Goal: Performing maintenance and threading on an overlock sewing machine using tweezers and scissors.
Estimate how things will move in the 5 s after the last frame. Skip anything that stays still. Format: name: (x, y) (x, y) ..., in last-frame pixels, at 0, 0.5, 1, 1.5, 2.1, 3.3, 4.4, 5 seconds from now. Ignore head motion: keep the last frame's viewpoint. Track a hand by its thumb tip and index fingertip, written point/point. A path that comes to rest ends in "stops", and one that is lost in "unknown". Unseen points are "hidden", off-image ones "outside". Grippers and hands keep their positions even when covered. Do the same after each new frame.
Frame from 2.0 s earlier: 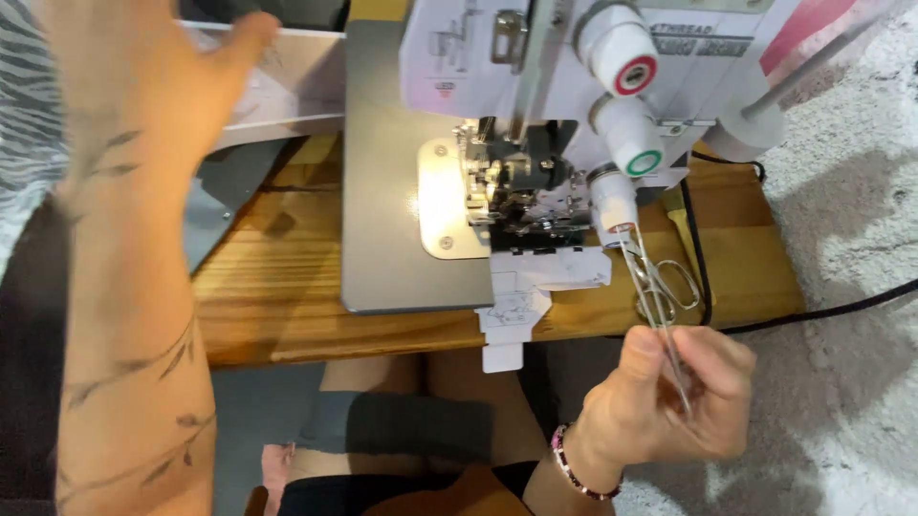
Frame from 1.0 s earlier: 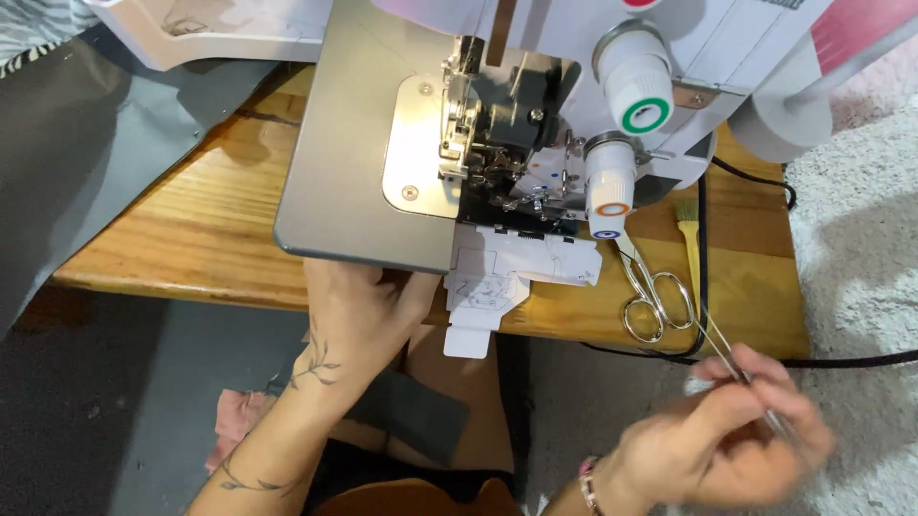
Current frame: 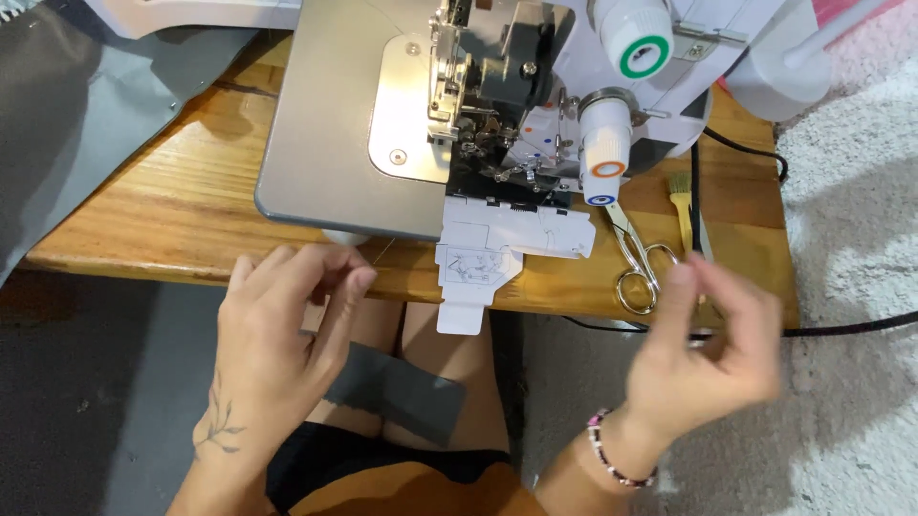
thin sewing thread: (384, 251) (384, 258) (389, 261) (498, 304) (455, 258) (387, 282) (480, 237) (524, 370)
left hand: (362, 272)/(360, 285) (361, 283)/(360, 290) (363, 279)/(361, 292) (367, 274)/(360, 286) (370, 279)/(365, 289) (321, 280)/(368, 314) (471, 376)/(510, 347) (502, 355)/(510, 357)
right hand: (687, 263)/(693, 263) (522, 216)/(537, 216) (521, 261)/(528, 260) (484, 344)/(489, 333) (428, 372)/(432, 360) (616, 317)/(658, 319) (488, 359)/(509, 341) (513, 379)/(546, 410)

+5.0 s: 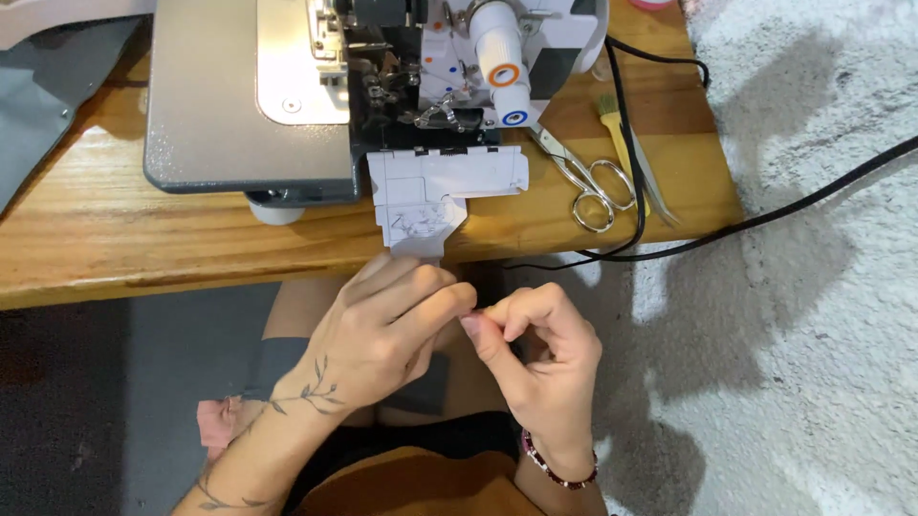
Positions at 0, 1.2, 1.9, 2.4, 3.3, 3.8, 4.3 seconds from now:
silver scissors: (585, 176) (581, 223) (557, 402) (573, 367) (559, 177) (549, 178) (549, 178)
thin sewing thread: (478, 310) (588, 324) (578, 288) hidden hidden hidden (238, 465)
left hand: (453, 299)/(463, 300) (557, 288)/(562, 305) (566, 272)/(568, 278) (547, 269)/(547, 273) (286, 328)/(306, 335) (140, 392)/(178, 400) (198, 454)/(234, 465)
right hand: (470, 321)/(506, 342) (596, 266)/(610, 280) outside/(525, 446) (547, 440)/(541, 427) (559, 206)/(577, 206) (465, 510)/outside (289, 499)/(308, 478)

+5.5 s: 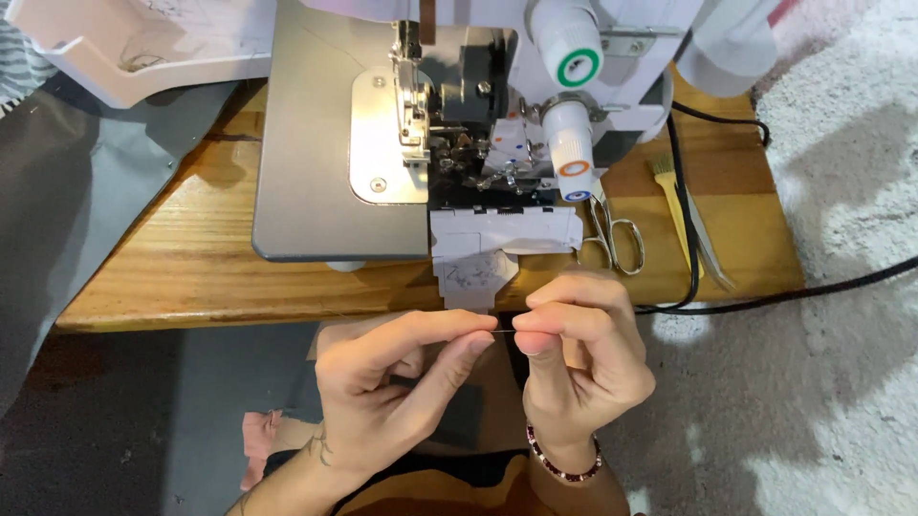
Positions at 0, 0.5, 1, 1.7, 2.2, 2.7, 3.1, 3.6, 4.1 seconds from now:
thin sewing thread: (503, 331) (477, 306) (488, 341) (500, 339) (499, 336) (505, 335) (516, 336) (515, 334) (509, 286)
left hand: (483, 338)/(488, 320) (445, 313)/(453, 297) (459, 342)/(468, 328) (474, 341)/(482, 327) (470, 339)/(478, 325) (476, 339)/(483, 322) (486, 341)/(493, 323) (482, 330)/(494, 328) (479, 300)/(500, 294)
right hand: (532, 330)/(523, 322) (598, 278)/(574, 261) (657, 114)/(681, 46) (675, 94)/(662, 53) (683, 80)/(640, 107) (667, 106)/(649, 74) (645, 114)/(679, 37) (644, 127)/(679, 52) (556, 317)/(561, 305)

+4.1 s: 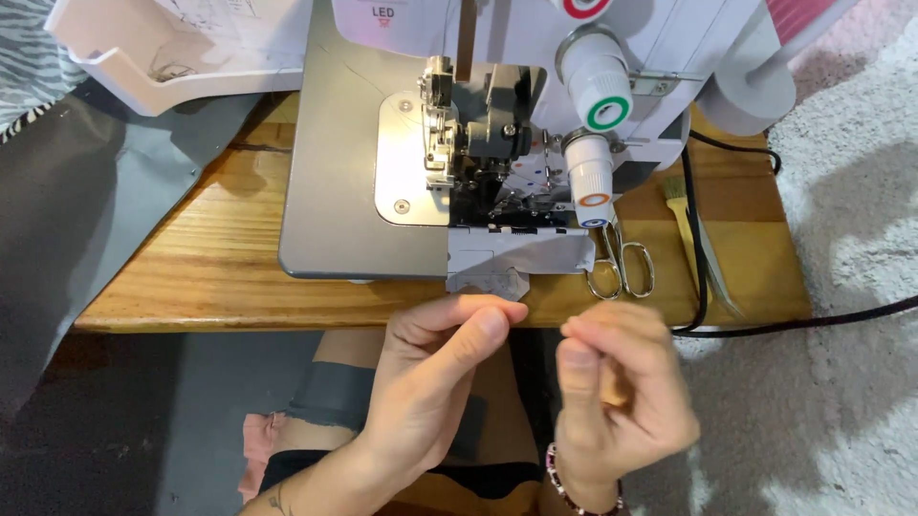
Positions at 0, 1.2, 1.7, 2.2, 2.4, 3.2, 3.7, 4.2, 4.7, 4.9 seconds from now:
thin sewing thread: (528, 307) (454, 368) (462, 421) (428, 399) (432, 386) (520, 286) (558, 242) (549, 225) (518, 213) (513, 206)
left hand: (498, 319)/(518, 314) (437, 385)/(461, 384) (452, 454)/(457, 408) (404, 407)/(423, 412) (409, 387)/(432, 379) (425, 261)/(413, 277) (426, 227)/(416, 241) (363, 214)/(356, 220) (355, 218)/(346, 223) (355, 217)/(346, 221)
right hand: (574, 341)/(579, 328) (479, 399)/(464, 355) (470, 441)/(467, 433) (428, 445)/(440, 387) (434, 401)/(442, 391) (728, 319)/(722, 337) (655, 277)/(653, 281) (607, 250)/(598, 254) (533, 224)/(554, 222) (529, 215)/(558, 216)

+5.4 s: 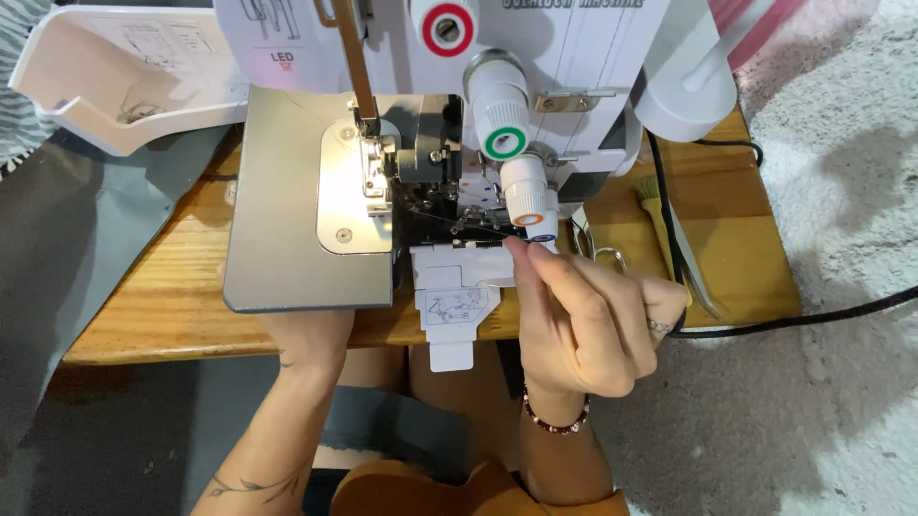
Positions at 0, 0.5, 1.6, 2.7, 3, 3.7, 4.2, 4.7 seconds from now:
thin sewing thread: (476, 229) (488, 238) (572, 232) (481, 316) (500, 379) (492, 415) (491, 466) (486, 433)
left hand: (337, 237)/(327, 241) (330, 245)/(319, 248) (340, 236)/(327, 235) (385, 257)/(356, 250) (380, 264)/(346, 255) (511, 465)/(512, 415) (476, 480)/(499, 448) (475, 427)/(477, 437)
right hand: (514, 233)/(539, 249) (509, 246)/(537, 256) (636, 228)/(656, 254) (544, 368)/(541, 363) (531, 402)/(525, 404) (503, 471)/(518, 447) (508, 473)/(506, 461) (514, 426)/(506, 437)

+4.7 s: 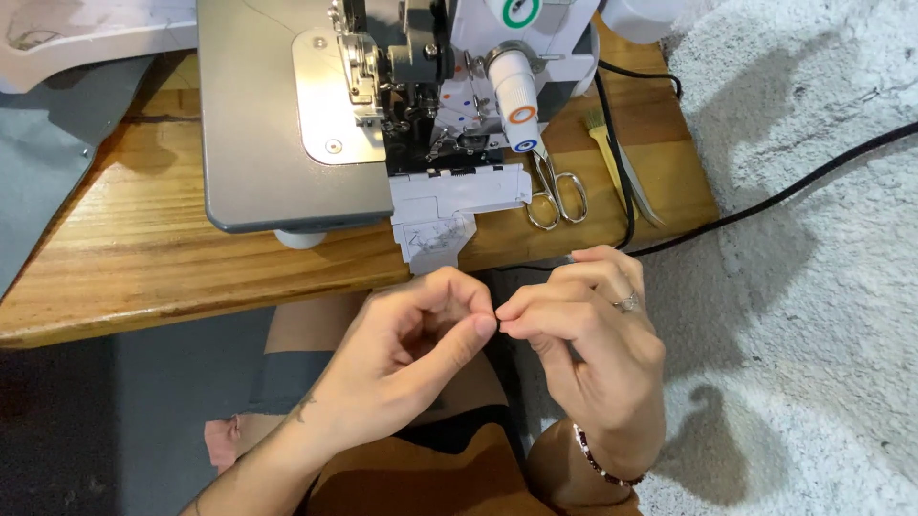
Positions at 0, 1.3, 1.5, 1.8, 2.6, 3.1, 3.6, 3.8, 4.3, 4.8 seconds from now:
curved metal tweezers: (637, 191) (654, 236) (576, 255) (534, 281) (591, 309) (580, 294) (536, 312) (530, 317) (508, 230) (462, 179)
thin sewing thread: (498, 321) (468, 266) (450, 265) (418, 248) (473, 252) (486, 240) (450, 243) (443, 246) (437, 139) (415, 155)
left hand: (486, 318)/(486, 331) (446, 270)/(450, 289) (428, 266)/(438, 284) (390, 265)/(410, 276) (452, 252)/(464, 264) (486, 251)/(491, 254) (441, 252)/(449, 243) (434, 255)/(443, 248) (385, 271)/(396, 254) (349, 252)/(351, 251)
right hand: (525, 306)/(518, 319) (654, 255)/(652, 227) (572, 271)/(599, 204) (529, 298)/(556, 284) (591, 329)/(620, 333) (588, 304)/(623, 318) (545, 328)/(584, 348) (538, 330)/(579, 348) (512, 239)/(545, 265) (463, 193)/(483, 199)

